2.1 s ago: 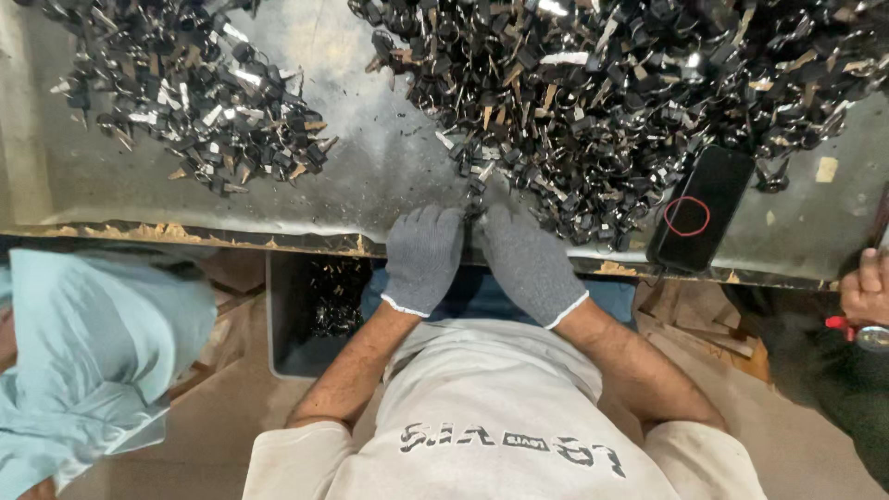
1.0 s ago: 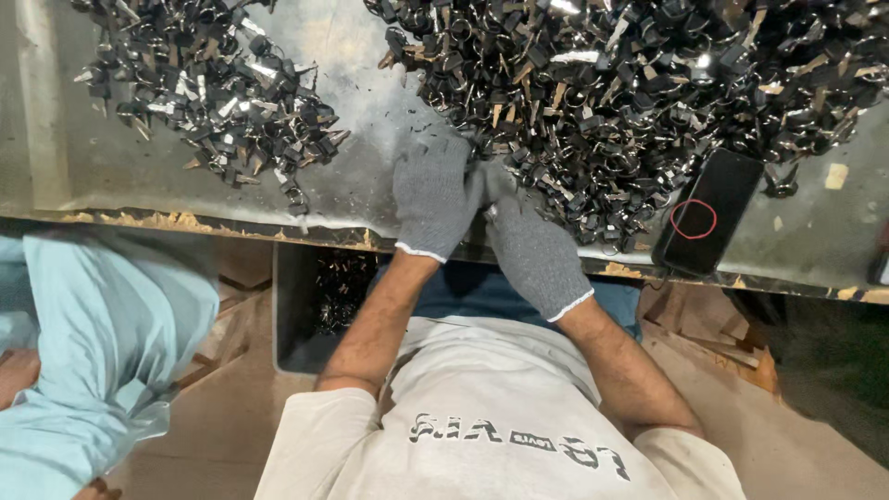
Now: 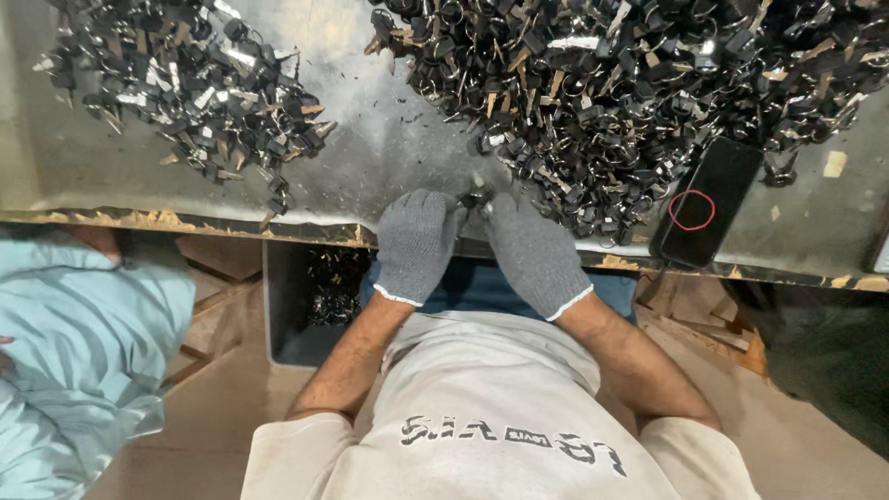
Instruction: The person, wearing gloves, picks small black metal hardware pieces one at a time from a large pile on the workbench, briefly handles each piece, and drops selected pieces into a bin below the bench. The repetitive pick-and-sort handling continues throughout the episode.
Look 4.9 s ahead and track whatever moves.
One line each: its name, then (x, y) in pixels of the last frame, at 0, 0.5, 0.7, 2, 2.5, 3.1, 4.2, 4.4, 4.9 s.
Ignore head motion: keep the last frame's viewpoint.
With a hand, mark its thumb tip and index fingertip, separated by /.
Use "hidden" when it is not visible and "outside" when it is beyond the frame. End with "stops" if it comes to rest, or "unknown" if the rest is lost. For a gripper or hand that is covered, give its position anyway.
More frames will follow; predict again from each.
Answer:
black-headed keys with shiny blade: (472, 199) (471, 200) (477, 183) (476, 181) (469, 189) (465, 198) (466, 195) (469, 199) (475, 199)
left hand: (459, 214)/(450, 207) (456, 220)/(441, 227) (482, 197)/(479, 182) (460, 204)/(457, 192) (457, 210)/(456, 198) (443, 216)/(455, 186) (455, 219)/(445, 219) (456, 223)/(452, 221) (463, 216)/(451, 219)
right hand: (487, 226)/(503, 213) (480, 236)/(490, 171) (480, 232)/(483, 173) (491, 210)/(498, 197) (478, 215)/(485, 172) (481, 226)/(487, 211) (485, 228)/(495, 218) (491, 221)/(497, 222) (482, 225)/(498, 208)

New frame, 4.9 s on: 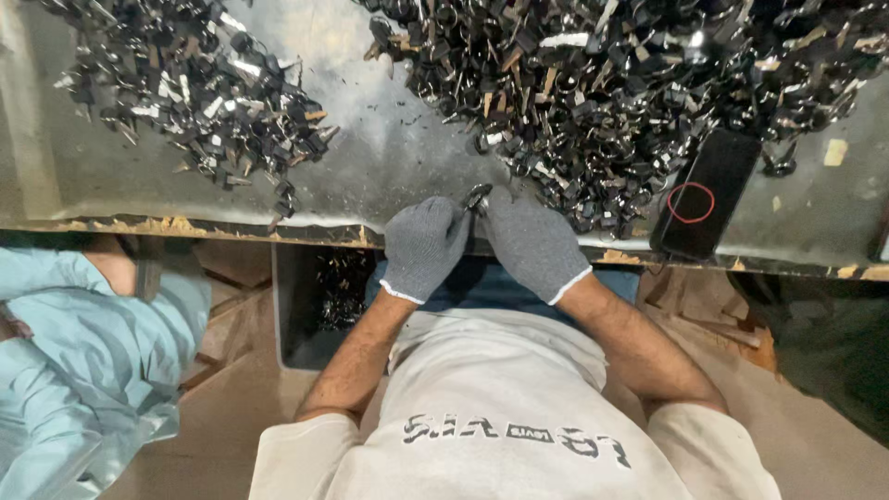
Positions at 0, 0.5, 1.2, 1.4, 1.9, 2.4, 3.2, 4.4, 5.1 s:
black-headed keys with shiny blade: (476, 197) (322, 130) stops
left hand: (466, 214)/(453, 218) (482, 133)/(461, 135) (456, 204)/(450, 178) (454, 208)/(454, 192) (461, 214)/(462, 199) (459, 209)/(461, 195) (457, 212)/(467, 189) (458, 213)/(454, 208) (445, 193)/(457, 166)
right hand: (484, 223)/(500, 205) (486, 220)/(497, 182) (479, 221)/(491, 170) (477, 208)/(489, 198) (493, 211)/(500, 209) (493, 205)/(502, 201) (483, 217)/(497, 216) (484, 221)/(498, 209) (481, 248)/(486, 215)

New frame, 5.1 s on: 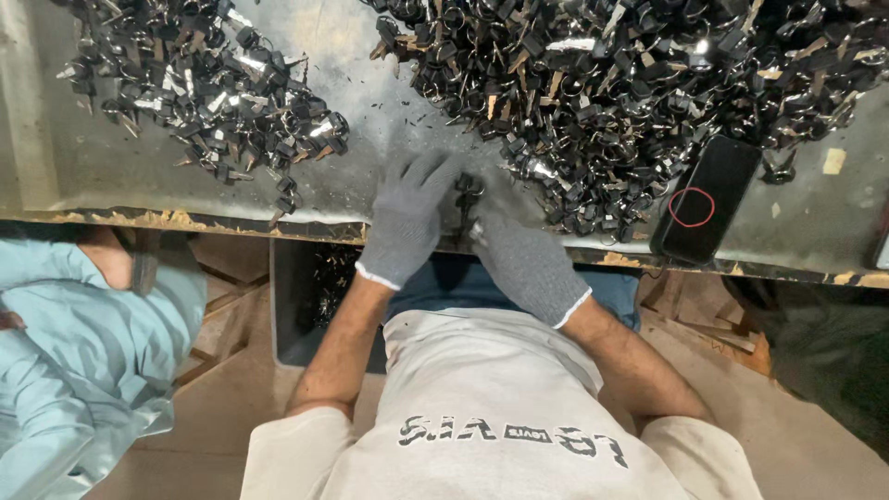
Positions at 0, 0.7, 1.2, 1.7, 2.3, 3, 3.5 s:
black-headed keys on a ring: (467, 192) (481, 184) (479, 181) (478, 181) (481, 191) (329, 165) (329, 165)
black-headed keys on a ring: hidden hidden hidden hidden hidden (502, 207) (484, 198)
left hand: (447, 195)/(460, 168) (458, 205)/(462, 194) (457, 205)/(462, 184) (460, 207)/(459, 187) (467, 212)/(455, 215) (490, 206)/(491, 193) (472, 213)/(475, 193)
right hand: (481, 251)/(487, 219) (492, 210)/(496, 198) (483, 216)/(496, 191) (483, 209)/(498, 185) (493, 212)/(506, 205) (491, 242)/(495, 229) (487, 250)/(494, 222)

